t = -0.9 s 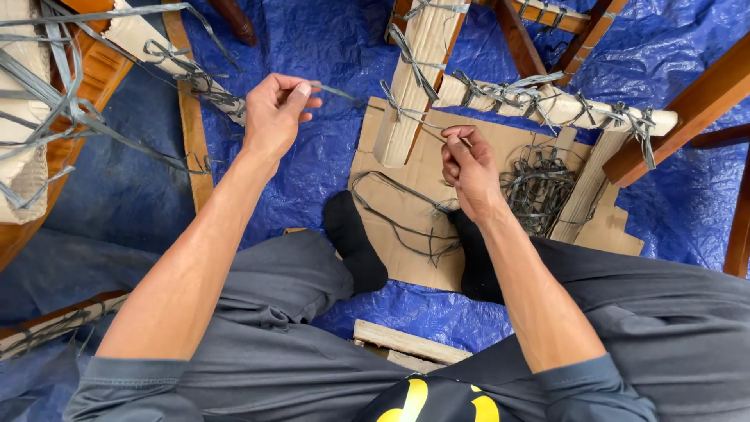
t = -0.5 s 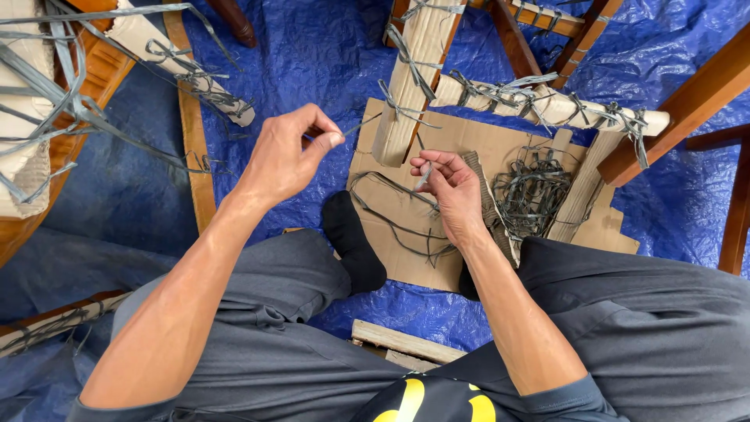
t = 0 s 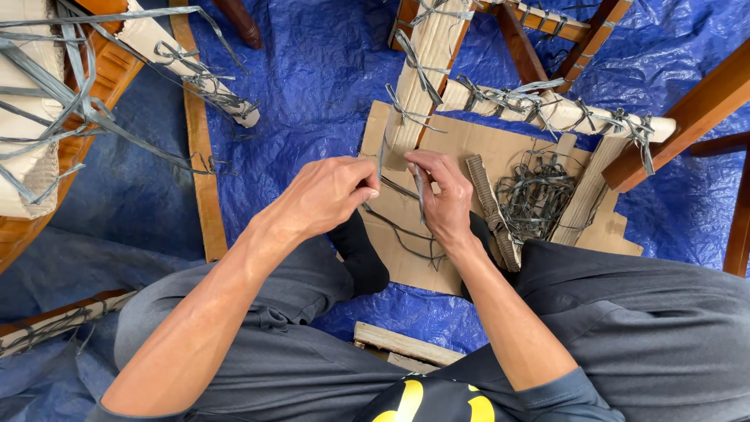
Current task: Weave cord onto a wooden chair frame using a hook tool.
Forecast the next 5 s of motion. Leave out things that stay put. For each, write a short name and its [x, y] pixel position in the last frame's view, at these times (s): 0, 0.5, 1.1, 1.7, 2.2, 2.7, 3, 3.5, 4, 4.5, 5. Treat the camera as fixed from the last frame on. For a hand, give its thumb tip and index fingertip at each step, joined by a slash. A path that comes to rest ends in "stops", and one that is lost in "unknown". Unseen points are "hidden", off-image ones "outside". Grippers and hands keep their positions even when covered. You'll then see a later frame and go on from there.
short grey plastic cord: [384, 143] [391, 149] [401, 155] [392, 139] [401, 140] [395, 139] [400, 139] [399, 141] stops
left hand: [374, 192]/[367, 187] [409, 189]/[403, 179] [392, 151]/[385, 150] [355, 116]/[362, 122] [350, 98]/[361, 111] [347, 94]/[358, 109] [385, 127]/[378, 126] [389, 135]/[384, 140] [391, 138]/[393, 151] [385, 143]/[384, 132] [381, 138]/[381, 135]
right hand: [413, 165]/[409, 153] [395, 171]/[400, 149] [403, 164]/[403, 152] [412, 157]/[418, 158] [436, 151]/[435, 152] [411, 151]/[416, 157] [412, 148]/[410, 148] [401, 154]/[390, 160] [389, 155]/[382, 168] [393, 148]/[385, 153] [402, 157]/[415, 149]

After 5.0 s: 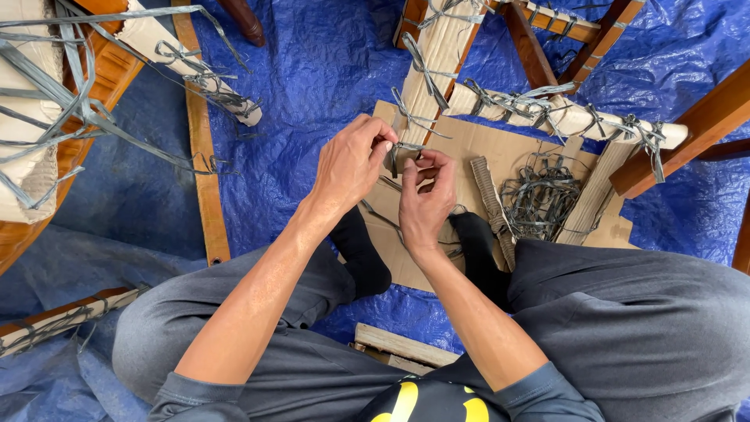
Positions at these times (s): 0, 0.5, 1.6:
left hand: [387, 142]/[388, 139] [386, 137]/[386, 135] [368, 129]/[371, 123]
right hand: [408, 161]/[422, 153] [408, 162]/[415, 162] [432, 225]/[430, 218]

